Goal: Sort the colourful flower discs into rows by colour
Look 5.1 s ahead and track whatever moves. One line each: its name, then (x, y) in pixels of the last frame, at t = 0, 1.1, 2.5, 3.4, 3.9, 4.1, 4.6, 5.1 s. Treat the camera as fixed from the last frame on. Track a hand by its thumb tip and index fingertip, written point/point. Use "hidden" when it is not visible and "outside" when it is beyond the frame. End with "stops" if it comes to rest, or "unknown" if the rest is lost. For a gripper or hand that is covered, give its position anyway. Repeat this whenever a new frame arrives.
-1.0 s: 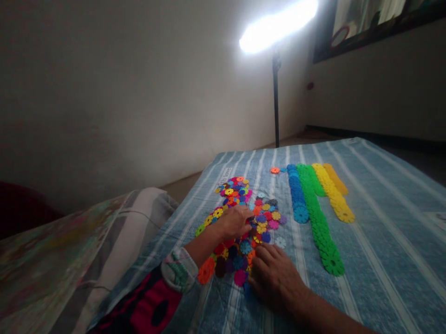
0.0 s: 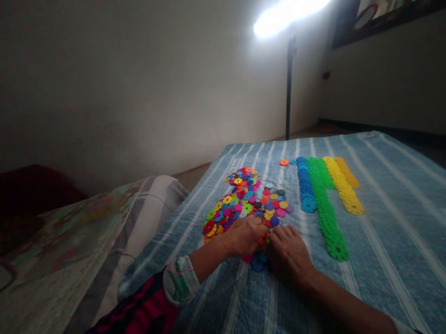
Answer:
orange flower disc: (217, 249) (217, 249) (217, 249) (220, 247) (241, 234) (265, 227) (273, 219) (271, 178)
left hand: (260, 243)/(262, 241) (261, 246)/(264, 241) (262, 231)/(263, 233) (219, 251)/(221, 247) (247, 241)/(244, 233) (268, 235)/(265, 230) (278, 228)/(280, 219) (271, 183)/(272, 180)
right hand: (270, 242)/(269, 246) (271, 241)/(270, 243) (268, 240)/(265, 227) (268, 243)/(264, 232) (266, 243)/(262, 230) (270, 238)/(266, 223) (282, 232)/(271, 214) (277, 227)/(273, 206)

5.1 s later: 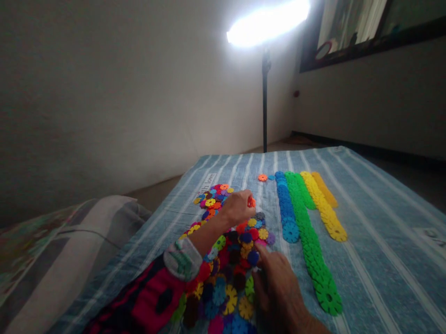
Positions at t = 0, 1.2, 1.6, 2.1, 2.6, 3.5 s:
orange flower disc: (252, 202) (263, 176) stops
pile of mixed-colour flower discs: (224, 258) (224, 258) (224, 258) (214, 262) (211, 249) (224, 238)
left hand: (251, 209)/(252, 204) (263, 181)/(262, 172) (241, 216)/(243, 205) (187, 305)/(190, 254) (199, 306)/(198, 254) (194, 256)/(195, 238)
right hand: (259, 274)/(253, 246) (247, 272)/(241, 261) (261, 275)/(250, 262) outside/(215, 318) (221, 292)/(216, 265) outside/(183, 331)

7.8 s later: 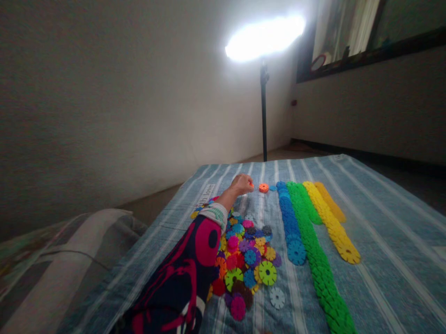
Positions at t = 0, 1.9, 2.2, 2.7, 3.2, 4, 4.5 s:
pile of mixed-colour flower discs: (240, 255) (240, 255) (240, 255) (224, 258) (220, 255) stops
orange flower disc: (251, 185) (264, 189) stops
left hand: (250, 190)/(252, 185) (231, 207)/(231, 202) (200, 219)/(198, 216) (205, 227)/(203, 220) (196, 223)/(196, 219) stops

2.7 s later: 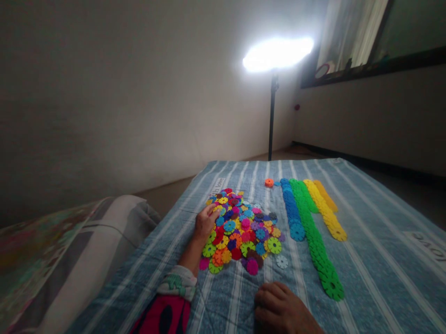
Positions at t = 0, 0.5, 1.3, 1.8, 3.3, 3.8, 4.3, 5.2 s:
right hand: (250, 319)/(259, 319) (249, 268)/(253, 243) (242, 252)/(241, 242) (239, 258)/(240, 253) (229, 263)/(230, 249) (229, 256)/(229, 247) (215, 277)/(211, 269) (217, 274)/(213, 265)

